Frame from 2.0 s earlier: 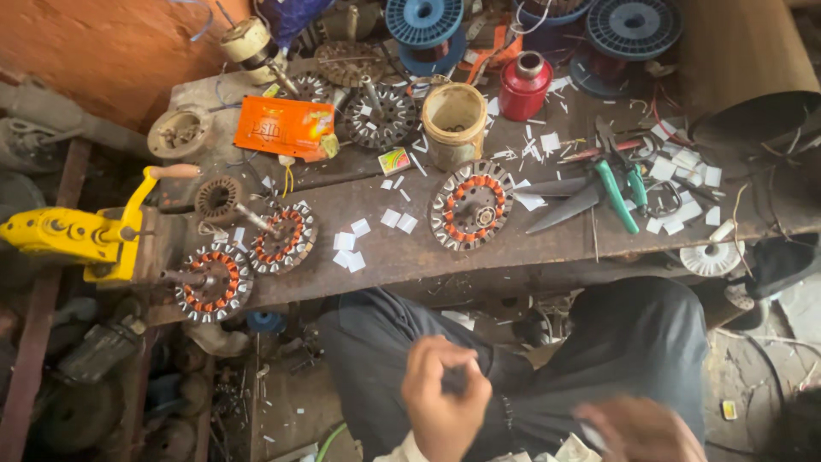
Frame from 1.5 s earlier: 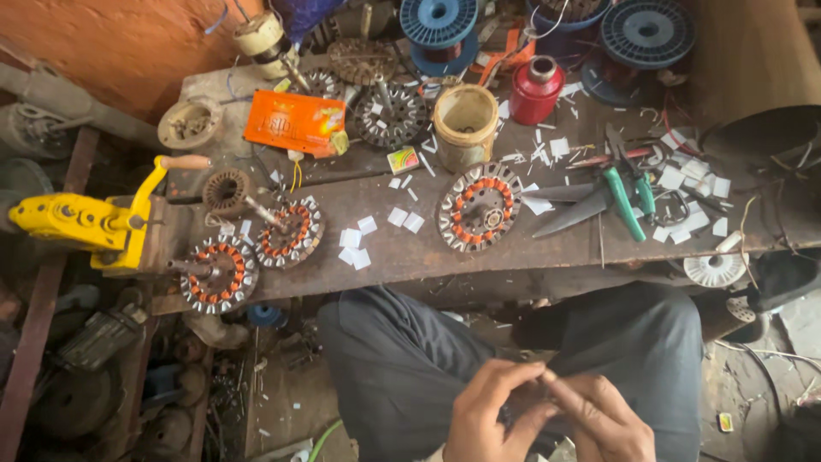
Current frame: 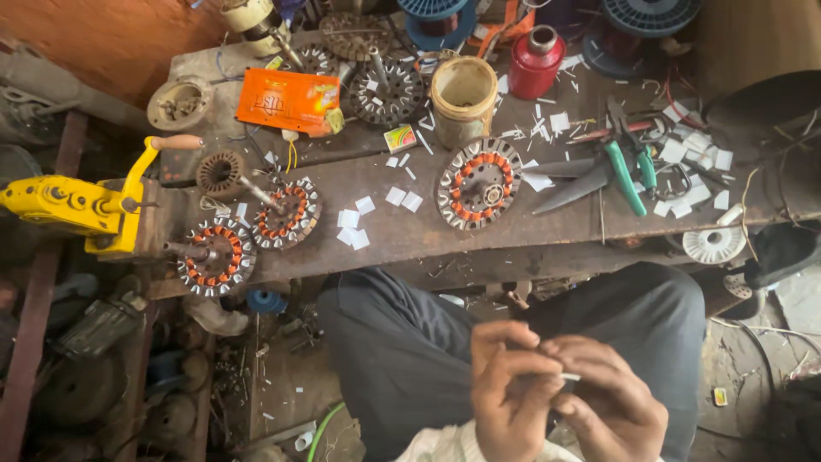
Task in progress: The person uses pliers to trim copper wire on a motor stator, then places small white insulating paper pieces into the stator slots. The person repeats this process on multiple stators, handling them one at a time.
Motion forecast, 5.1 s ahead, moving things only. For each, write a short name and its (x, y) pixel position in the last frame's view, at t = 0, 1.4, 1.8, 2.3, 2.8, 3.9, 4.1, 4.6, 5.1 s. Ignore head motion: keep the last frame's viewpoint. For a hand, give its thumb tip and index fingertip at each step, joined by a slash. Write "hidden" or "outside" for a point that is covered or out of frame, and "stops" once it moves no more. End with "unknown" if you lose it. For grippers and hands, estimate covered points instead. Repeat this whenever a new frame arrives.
motor stator with orange windings and shaft: (478, 184) (478, 184) (478, 184) (478, 184) (497, 199) (502, 220) (505, 212) (508, 221) (490, 215)
small white insulating paper piece: (568, 377) (526, 384) (531, 395) (544, 339) (552, 325) (518, 211) (519, 207) (518, 212) (507, 217)
left hand: (561, 376)/(549, 367) (514, 385)/(511, 371) (523, 392)/(524, 384) (503, 280)/(496, 265) (495, 179)/(486, 164) (512, 240)/(493, 208) (514, 243)/(497, 203) (507, 284)/(505, 182) (503, 258)/(489, 162)
right hand: (560, 398)/(572, 372) (535, 396)/(538, 371) (542, 405)/(543, 394) (556, 355)/(557, 334) (558, 335)/(561, 317) (522, 220)/(528, 208) (520, 221)/(527, 209) (520, 223)/(526, 209) (512, 229)/(517, 213)

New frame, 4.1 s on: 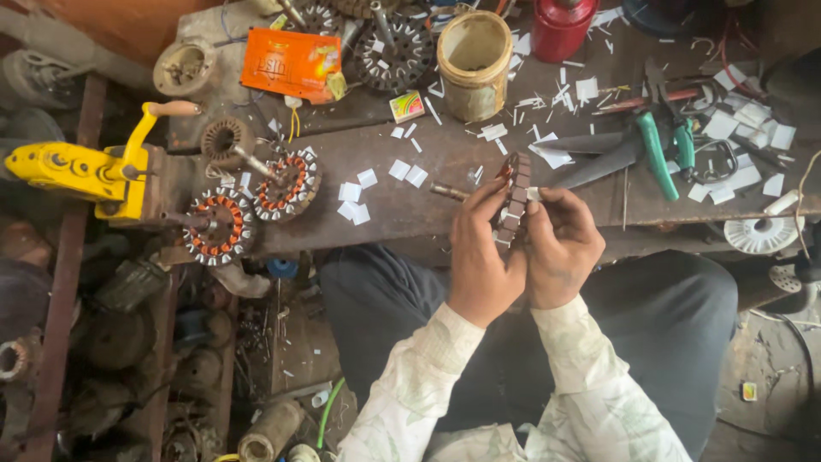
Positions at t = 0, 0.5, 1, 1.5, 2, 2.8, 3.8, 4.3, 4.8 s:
motor stator with orange windings and shaft: (512, 201) (513, 212) (494, 205) (499, 212) (495, 231) (501, 233) (516, 229) stops
small white insulating paper piece: (532, 194) (532, 198) (520, 203) (525, 212) (513, 214) (520, 227) (538, 229) stops
left hand: (523, 234)/(504, 191) (511, 278)/(514, 168) (508, 250)/(497, 145) (510, 265)/(495, 149) (500, 289)/(494, 178) (502, 294)/(512, 196) (504, 296)/(530, 192) stops
right hand: (533, 209)/(541, 195) (533, 211)/(541, 195) (524, 217)/(532, 199) (530, 223)/(538, 211) (520, 223)/(525, 212) (527, 238)/(528, 216) (551, 233)/(549, 214) (544, 236)/(542, 223) (543, 231)/(547, 226)

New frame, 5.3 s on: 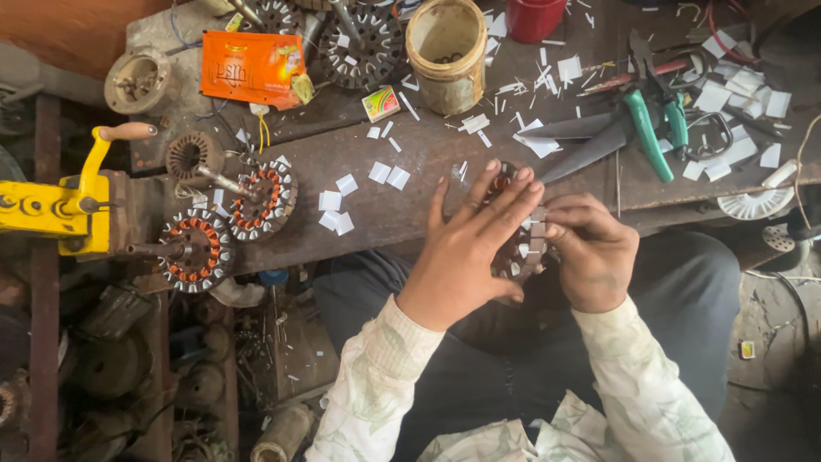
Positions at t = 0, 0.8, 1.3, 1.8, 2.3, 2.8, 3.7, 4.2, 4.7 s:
motor stator with orange windings and shaft: (523, 231) (507, 235) (506, 197) (502, 163) (493, 176) stops
small white insulating paper piece: (343, 223) (343, 223) (343, 223) (343, 223) (342, 235) (371, 249) (499, 307) (509, 303) (515, 298)
left hand: (520, 301)/(538, 185) (514, 291)/(464, 159) (499, 247)/(481, 133) (481, 218)/(453, 125) (390, 251)/(358, 229) (382, 263)/(385, 250) (492, 308)/(495, 298) (499, 292)/(500, 288) (502, 288)/(501, 281)
right hand: (544, 227)/(546, 216) (516, 263)/(531, 220) (496, 259)/(510, 218) (483, 229)/(484, 203) (513, 225)/(522, 187) (557, 228)/(568, 206) (511, 315)/(510, 305) (518, 291)/(512, 282) (523, 293)/(521, 286)

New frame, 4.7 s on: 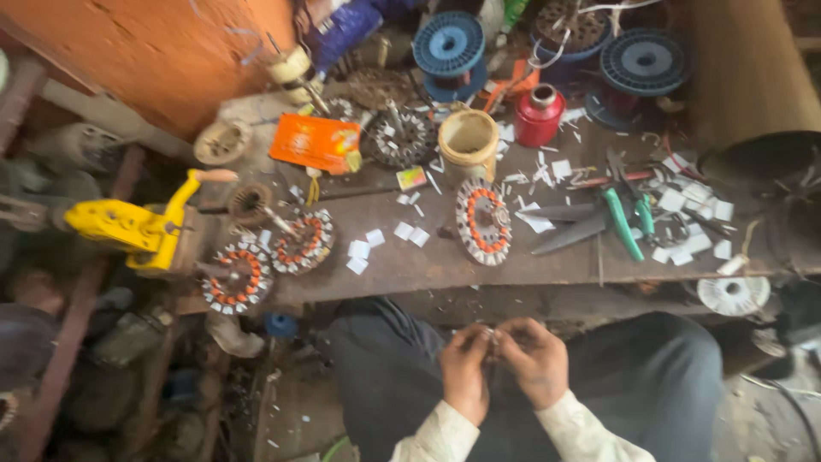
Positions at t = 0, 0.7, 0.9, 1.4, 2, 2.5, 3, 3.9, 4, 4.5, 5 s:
small white insulating paper piece: (494, 336) (497, 340) (497, 337) (495, 321) (478, 335) (480, 338) (489, 334) (502, 353) (499, 354) (504, 322) (488, 335)
green-handled pliers: (625, 207) (625, 207) (625, 207) (625, 207) (625, 207) (625, 207) (625, 207) (625, 207) (625, 207) (625, 207) (623, 162)
left hand: (484, 335)/(484, 328) (496, 341)/(495, 338) (492, 335)/(491, 330) (491, 340)/(483, 325) (474, 339)/(479, 332) (476, 335)/(479, 333) (484, 338)/(486, 328) (496, 344)/(497, 343) (495, 342)/(497, 341) (496, 314)/(496, 314) (486, 329)/(485, 327)
right hand: (501, 336)/(500, 331) (504, 342)/(505, 341) (508, 338)/(503, 335) (513, 327)/(504, 315) (491, 345)/(489, 337) (488, 341)/(489, 328) (502, 332)/(499, 330) (512, 352)/(511, 349) (509, 356)/(509, 353) (542, 311)/(544, 296) (625, 176)/(646, 159)

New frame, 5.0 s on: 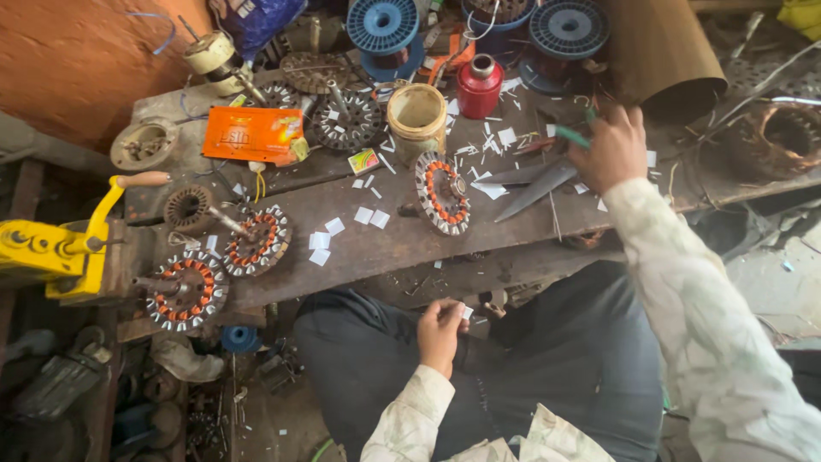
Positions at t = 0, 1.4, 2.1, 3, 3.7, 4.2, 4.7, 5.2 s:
small white insulating paper piece: (467, 312) (518, 223) (516, 223) (516, 219) (510, 215) (518, 218) (523, 222) (527, 222)
large metal scissors: (564, 172) (681, 278) (583, 208) (579, 191) (596, 205) (611, 233) (634, 312) (605, 231)
green-handled pliers: (572, 132) (582, 114) stops
left hand: (462, 307)/(461, 306) (523, 254)/(522, 229) (510, 253)/(519, 230) (516, 255)/(520, 227) (518, 229)/(521, 214) (516, 232)/(527, 215) (546, 227)/(517, 218) (514, 257)/(528, 229)
right hand: (574, 145)/(590, 128) (650, 303)/(656, 275) (574, 246)/(545, 228) (552, 237)/(542, 222) (564, 245)/(543, 225) (566, 268)/(546, 243) (597, 333)/(579, 290) (566, 243)/(552, 232)

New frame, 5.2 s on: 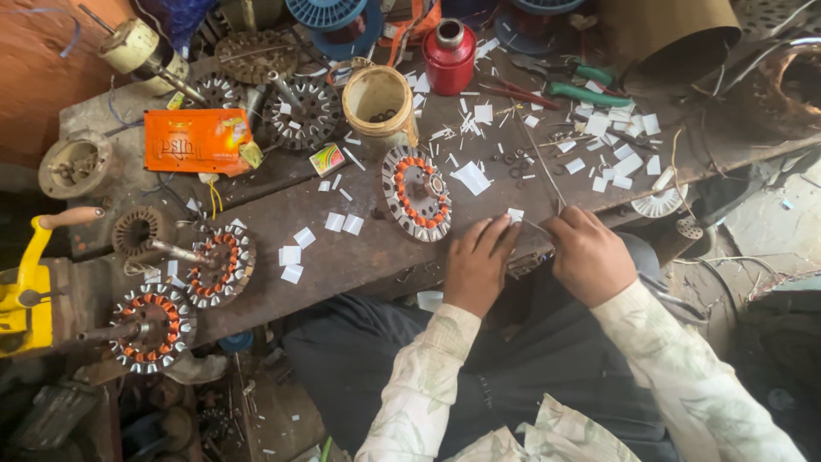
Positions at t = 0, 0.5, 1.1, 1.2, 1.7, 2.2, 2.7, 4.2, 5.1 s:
small white insulating paper piece: (514, 216) (518, 215) (517, 217) (514, 220) (510, 210) (516, 204) hidden (490, 342) (412, 229)
large metal scissors: (609, 266) (624, 262) (634, 245) (631, 252) (638, 235) (628, 257) (595, 400) stops
left hand: (504, 255)/(517, 224) (516, 256)/(521, 226) (519, 254)/(519, 228) (518, 253)/(518, 228) (517, 232)/(523, 208) (515, 232)/(529, 205) (533, 286)/(526, 279) (487, 349)/(486, 335) (412, 245)/(399, 233)
right hand: (560, 239)/(544, 228) (557, 240)/(545, 227) (558, 241)/(546, 217) (559, 235)/(544, 214) (560, 241)/(542, 219) (560, 255)/(544, 233) (537, 405)/(532, 350) (498, 358)/(493, 329) (449, 246)/(409, 223)

